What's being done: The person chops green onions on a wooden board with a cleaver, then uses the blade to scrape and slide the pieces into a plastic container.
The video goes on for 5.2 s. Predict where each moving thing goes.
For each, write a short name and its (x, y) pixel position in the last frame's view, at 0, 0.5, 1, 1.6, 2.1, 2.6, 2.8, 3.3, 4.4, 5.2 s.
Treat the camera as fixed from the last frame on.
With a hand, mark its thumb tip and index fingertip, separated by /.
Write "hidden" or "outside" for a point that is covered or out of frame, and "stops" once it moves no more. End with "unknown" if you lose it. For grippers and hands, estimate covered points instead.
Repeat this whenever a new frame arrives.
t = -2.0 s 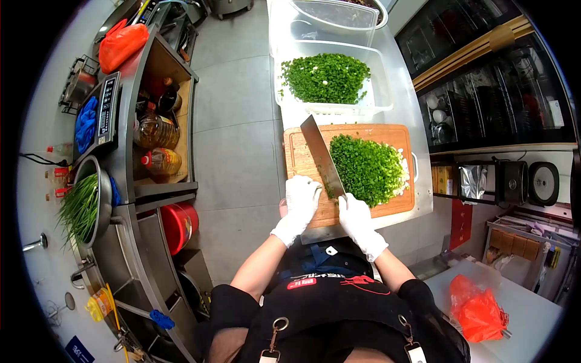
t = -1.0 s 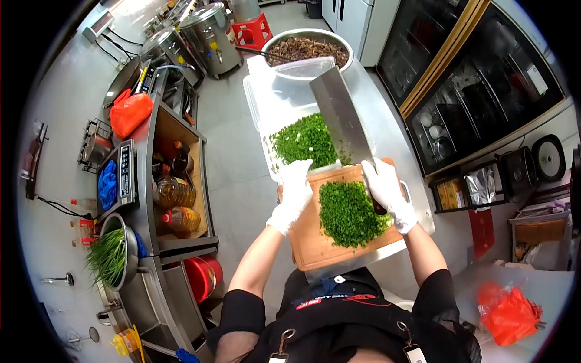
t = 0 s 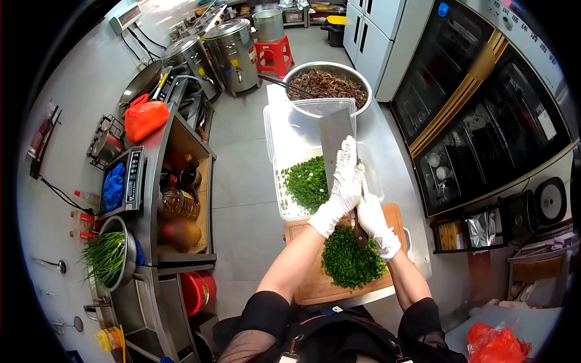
steel cleaver with wooden handle: (338, 145) (348, 161) (344, 180) (349, 197) (352, 195) (349, 198) (346, 201) (395, 206) (368, 302) (343, 291)
pile of chopped green onions: (352, 258) (352, 258) (352, 258) (352, 258) (352, 258) (352, 258) (352, 258) (352, 258) (352, 258) (366, 250)
left hand: (362, 165)/(350, 140) (348, 160)/(333, 136) (318, 161)/(309, 138) (362, 190)/(362, 156) (347, 188)/(347, 156) (348, 172)/(344, 147) (336, 176)/(335, 149) (317, 201)/(313, 180) (345, 287)/(356, 254) (358, 285)/(376, 264)
right hand: (355, 191)/(354, 183) (358, 193)/(357, 206) (374, 203)/(374, 200) (369, 202)/(371, 200) (377, 202)/(378, 201) (382, 206)/(384, 205) (386, 207)/(387, 204) (419, 241)/(417, 239) (347, 326)/(338, 326) (324, 302)/(313, 302)

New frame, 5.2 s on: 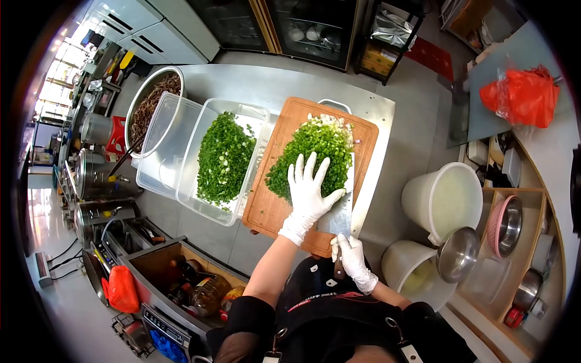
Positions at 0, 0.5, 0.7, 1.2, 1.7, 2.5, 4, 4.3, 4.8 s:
steel cleaver with wooden handle: (341, 207) (342, 211) (347, 212) (272, 196) (219, 190) (257, 174) (323, 203) (330, 201) (225, 155)
pile of chopped green onions: (315, 156) (313, 157) (313, 159) (288, 147) (315, 149) (315, 149) (317, 149) (316, 149) (321, 143)
left hand: (341, 191)/(327, 159) (337, 184)/(327, 162) (344, 183)/(331, 160) (251, 163)/(225, 146) (211, 182)/(204, 168) (210, 166)/(206, 158) (298, 184)/(290, 168) (300, 184)/(292, 167) (205, 139)/(205, 129)
right hand: (340, 234)/(333, 244) (342, 236)/(337, 247) (347, 237)/(342, 249) (283, 222)/(283, 236) (226, 214)/(229, 220) (290, 221)/(285, 228) (323, 242)/(320, 251) (331, 246)/(327, 256) (234, 186)/(235, 193)

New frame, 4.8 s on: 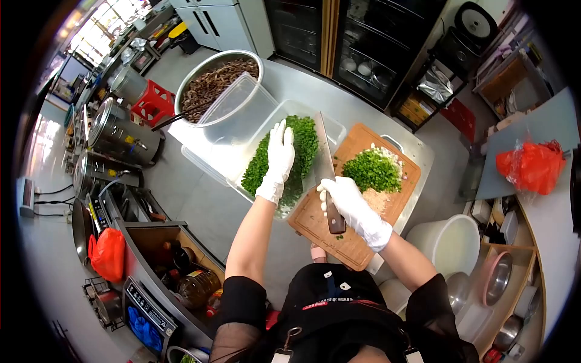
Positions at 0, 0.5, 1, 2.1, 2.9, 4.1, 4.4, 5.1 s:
steel cleaver with wooden handle: (323, 154) (307, 159) (349, 180) (414, 181) (397, 189) (320, 136) (349, 142) (403, 166)
pile of chopped green onions: (373, 171) (373, 171) (373, 171) (380, 177) (362, 177) (365, 171) stops
left hand: (290, 133)/(289, 123) (299, 143)/(302, 132) (285, 141)/(286, 131) (395, 165)/(397, 150) (397, 178)/(395, 163) (312, 123)/(311, 110) (303, 132)/(303, 124) (348, 170)/(349, 155)
right hand: (323, 184)/(320, 191) (318, 191)/(315, 199) (367, 222)/(363, 232) (420, 215)/(416, 219) (395, 226)/(390, 231) (330, 172)/(330, 182) (364, 187)/(361, 194) (418, 201)/(416, 206)

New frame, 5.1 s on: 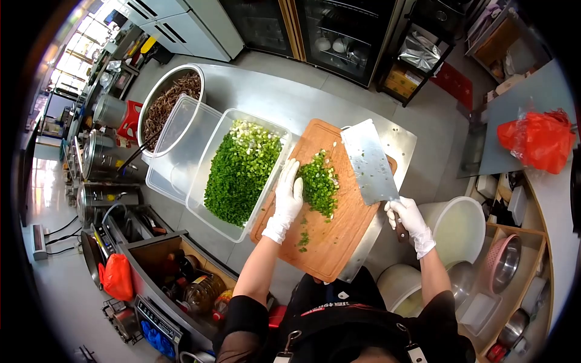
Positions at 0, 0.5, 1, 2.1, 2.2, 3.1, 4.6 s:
steel cleaver with wooden handle: (369, 163) (349, 180) (338, 195) (228, 177) (230, 179) (349, 169) (274, 213)
pile of chopped green onions: (319, 184) (324, 191) (326, 191) (229, 176) (228, 187) stops
left hand: (299, 179)/(297, 163) (319, 190)/(319, 168) (338, 198)/(325, 179) (225, 164)/(223, 158) (218, 161)/(215, 156) (285, 241)/(279, 224) (245, 202)/(232, 190)
right hand: (391, 204)/(388, 211) (374, 217)/(371, 225) (347, 241)/(344, 248) (251, 216)/(252, 225) (256, 217)/(257, 227) (381, 201)/(379, 210) (312, 251)/(317, 261)

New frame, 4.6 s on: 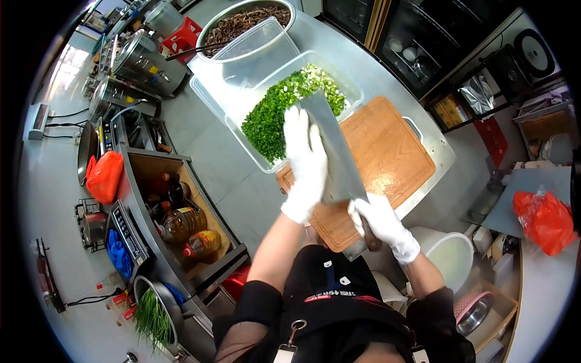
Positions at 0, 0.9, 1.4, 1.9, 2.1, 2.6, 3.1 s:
steel cleaver with wooden handle: (334, 152) (290, 89) (261, 89) (261, 88) (279, 80) (301, 109) (318, 115)
left hand: (311, 128)/(304, 112) (280, 81)/(277, 60) (245, 71)/(265, 73) (255, 83)/(269, 84) (256, 78)/(273, 81) (276, 107)/(308, 85) (298, 106)/(317, 89)
right hand: (355, 204)/(355, 217) (309, 139)/(306, 148) (292, 142)/(290, 155) (297, 140)/(295, 153) (310, 135)/(309, 147) (338, 140)/(340, 139) (361, 148)/(364, 149)

